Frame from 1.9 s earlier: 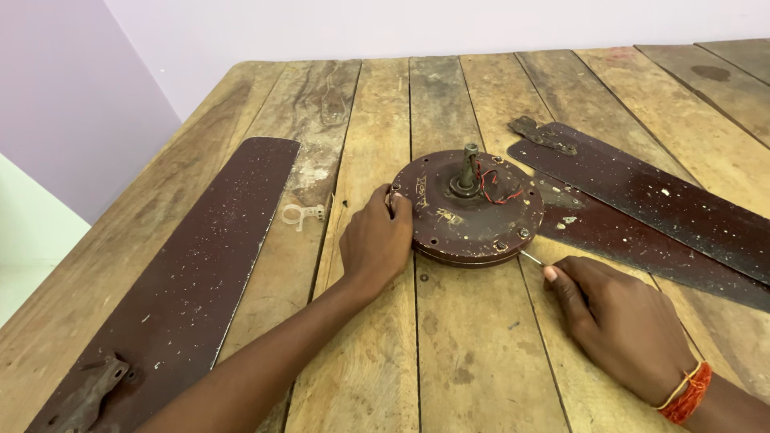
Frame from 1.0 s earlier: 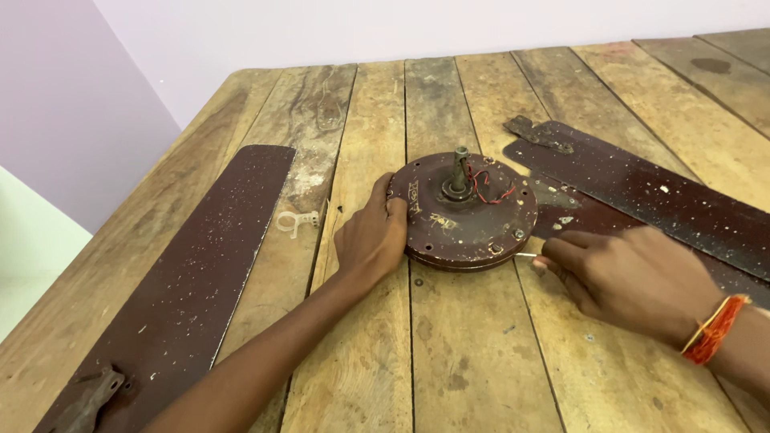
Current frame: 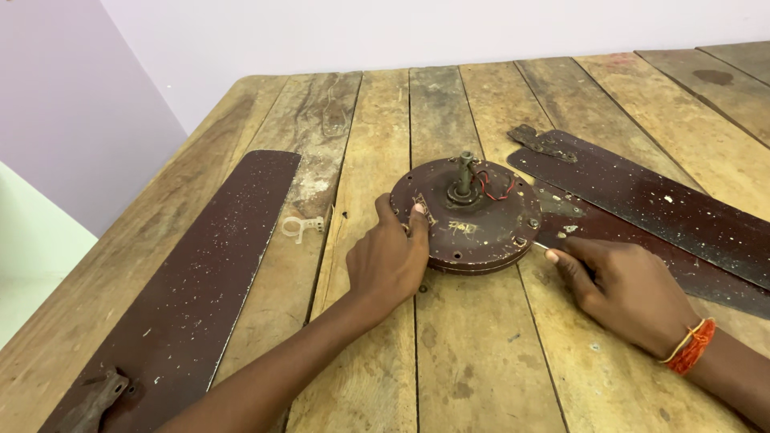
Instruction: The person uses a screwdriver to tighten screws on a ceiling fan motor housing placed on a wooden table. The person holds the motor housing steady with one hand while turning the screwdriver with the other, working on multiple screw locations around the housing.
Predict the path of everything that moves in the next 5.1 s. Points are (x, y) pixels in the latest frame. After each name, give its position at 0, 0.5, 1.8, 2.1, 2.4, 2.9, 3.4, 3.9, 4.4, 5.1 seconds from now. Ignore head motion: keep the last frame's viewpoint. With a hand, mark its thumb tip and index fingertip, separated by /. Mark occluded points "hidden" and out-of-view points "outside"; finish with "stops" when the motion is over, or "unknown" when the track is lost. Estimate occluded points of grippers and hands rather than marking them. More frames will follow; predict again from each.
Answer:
blue screwdriver with red cap: (552, 251) (543, 260) (556, 245) (557, 248) (543, 262) (547, 257) (552, 248) (572, 270) (559, 248) (500, 356)
left hand: (419, 213)/(386, 201) (410, 216)/(383, 199) (430, 216)/(393, 212) (414, 214)/(395, 216) (413, 216)/(394, 215) (453, 196)/(415, 148) (483, 183)/(461, 174) (491, 202)/(492, 172) (486, 209)/(488, 170) (486, 207)/(469, 170)
right hand: (549, 256)/(558, 256) (543, 272)/(556, 275) (557, 253)/(564, 251) (553, 254)/(566, 259) (542, 273)/(551, 272) (539, 266)/(551, 259) (556, 257)/(557, 248) (537, 274)/(569, 279) (550, 259)/(535, 205) (506, 347)/(468, 303)

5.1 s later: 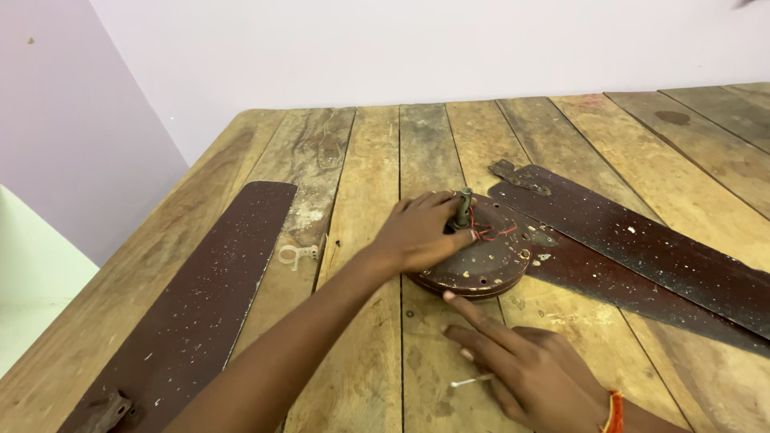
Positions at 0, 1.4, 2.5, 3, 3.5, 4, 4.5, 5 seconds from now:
blue screwdriver with red cap: (484, 378) (559, 282) (551, 297) (548, 299) (557, 285) (573, 277) (571, 275) (564, 280)
left hand: (470, 238)/(455, 204) (456, 226)/(457, 195) (474, 224)/(457, 199) (474, 227)/(461, 199) (479, 213)/(462, 209) (474, 208)/(457, 209) (473, 208)/(459, 210) (462, 211)/(449, 217)
right hand: (489, 370)/(453, 328) (529, 280)/(536, 252) (508, 299)/(518, 268) (507, 302)/(517, 273) (528, 293)/(528, 265) (531, 272)/(534, 247) (528, 275)/(530, 247) (521, 280)/(526, 253)

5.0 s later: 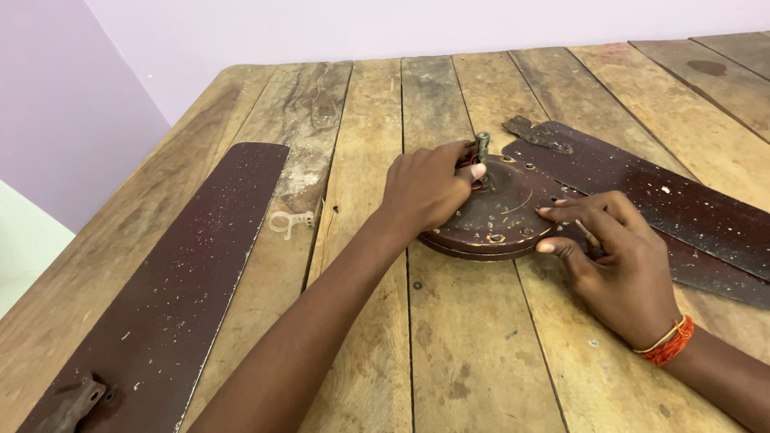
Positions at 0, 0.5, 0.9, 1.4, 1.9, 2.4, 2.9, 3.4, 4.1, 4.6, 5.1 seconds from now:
blue screwdriver with red cap: (592, 244) (614, 233) (612, 228) (560, 267) (562, 265) (564, 262) (565, 250) (565, 248) (564, 239) (560, 262) (593, 268)
left hand: (475, 167)/(459, 175) (482, 178)/(476, 152) (488, 177)/(498, 159) (493, 173)/(489, 158) (490, 178)/(494, 157) (492, 182)/(491, 155) (486, 169)/(486, 151) (482, 166)/(484, 152) (478, 160)/(484, 150) (483, 173)/(492, 158) (486, 188)/(499, 160)
right hand: (542, 245)/(548, 213) (573, 226)/(560, 200) (574, 228)/(609, 219) (564, 286)/(567, 269) (559, 272)/(564, 265) (569, 275)/(560, 264) (561, 254)/(570, 262) (555, 249)/(555, 272) (562, 247)/(558, 263) (556, 268)/(558, 276) (550, 263)/(567, 245)

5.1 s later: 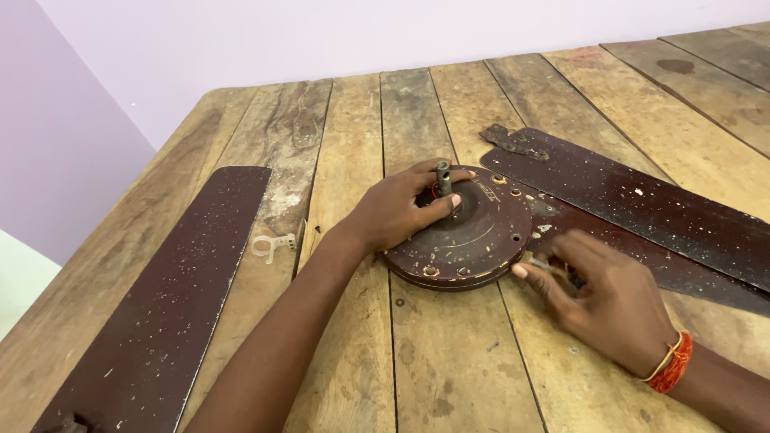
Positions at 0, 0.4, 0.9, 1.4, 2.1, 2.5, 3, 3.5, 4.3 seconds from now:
round maroon fan motor housing: (454, 226) (451, 227) (453, 227) (451, 228) (461, 237) (467, 256) (464, 258) (468, 256) (471, 259)
blue screwdriver with red cap: (563, 275) (520, 309) (506, 331) (507, 328) (488, 358) (483, 385) (551, 233) (558, 236) (566, 246)
left hand: (455, 204)/(467, 175) (453, 203)/(456, 178) (459, 203)/(437, 185) (459, 205)/(422, 174) (399, 216)/(409, 226) (389, 230)/(411, 231) (388, 208)/(412, 223) (404, 214)/(395, 219) (447, 223)/(424, 181)
right hand: (522, 274)/(538, 254) (487, 309)/(481, 270) (484, 297)/(483, 267) (485, 296)/(487, 268) (474, 312)/(469, 285) (454, 342)/(456, 310) (526, 228)/(541, 227) (526, 225)/(538, 273) (560, 249)/(558, 257)

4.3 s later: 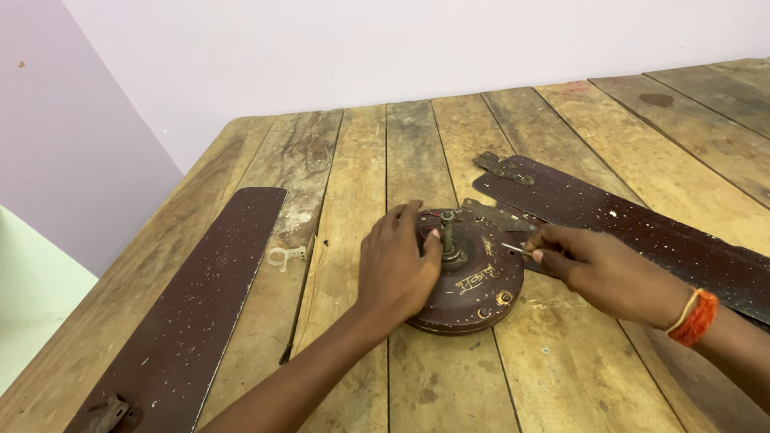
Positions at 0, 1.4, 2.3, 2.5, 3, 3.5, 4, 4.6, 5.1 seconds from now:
round maroon fan motor housing: (454, 267) (454, 272) (445, 258) (437, 250) (429, 249) (430, 249) (429, 247) (427, 252) (416, 248)
blue screwdriver with red cap: (535, 256) (570, 206) (562, 217) (549, 212) (542, 226) (602, 169) (526, 224) (544, 252) (538, 271)
left hand: (432, 236)/(413, 201) (464, 257)/(435, 233) (453, 232)/(443, 224) (446, 225)/(438, 222) (440, 224)/(453, 207) (445, 224)/(453, 201) (439, 224)/(449, 197) (431, 231)/(439, 205) (420, 222)/(442, 201)
right hand: (529, 259)/(530, 267) (566, 251)/(526, 238) (538, 259)/(514, 246) (526, 254)/(507, 241) (523, 254)/(490, 247) (589, 175)/(589, 172) (489, 218)/(483, 217) (504, 255)/(492, 248) (492, 274)/(485, 251)

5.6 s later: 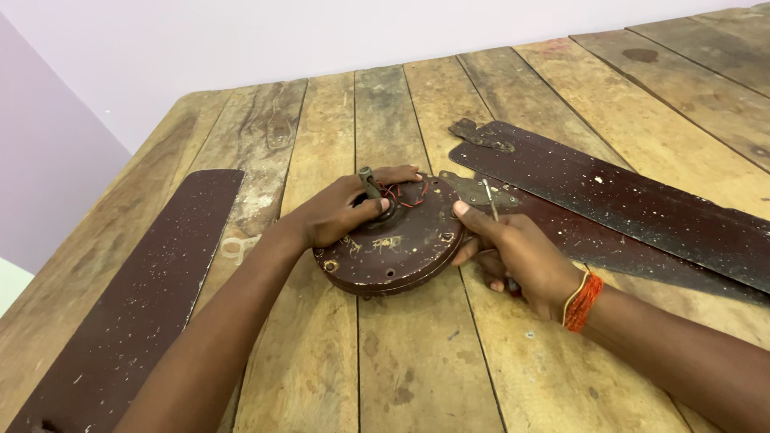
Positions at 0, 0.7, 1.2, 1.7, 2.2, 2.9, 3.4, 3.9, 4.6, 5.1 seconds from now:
round maroon fan motor housing: (389, 233) (391, 232) (395, 225) (395, 225) (399, 221) stops
blue screwdriver with red cap: (500, 229) (501, 223) (513, 221) (500, 220) (493, 213) (487, 216) (468, 218) (504, 198) (493, 203) (479, 203)
left hand: (389, 207)/(417, 177) (385, 209)/(415, 173) (396, 198)/(385, 177) (403, 193)/(369, 174) (396, 196)/(348, 191) (395, 194)/(358, 173) (395, 199)/(372, 172) stops
right hand: (462, 208)/(461, 265) (462, 205)/(470, 252) (467, 217)/(464, 209) (464, 212)/(461, 209) (477, 212)/(466, 200) (506, 217)/(469, 186) (470, 224)/(466, 178) (485, 214)/(469, 215) (480, 217)/(466, 199) (464, 230)/(449, 217)

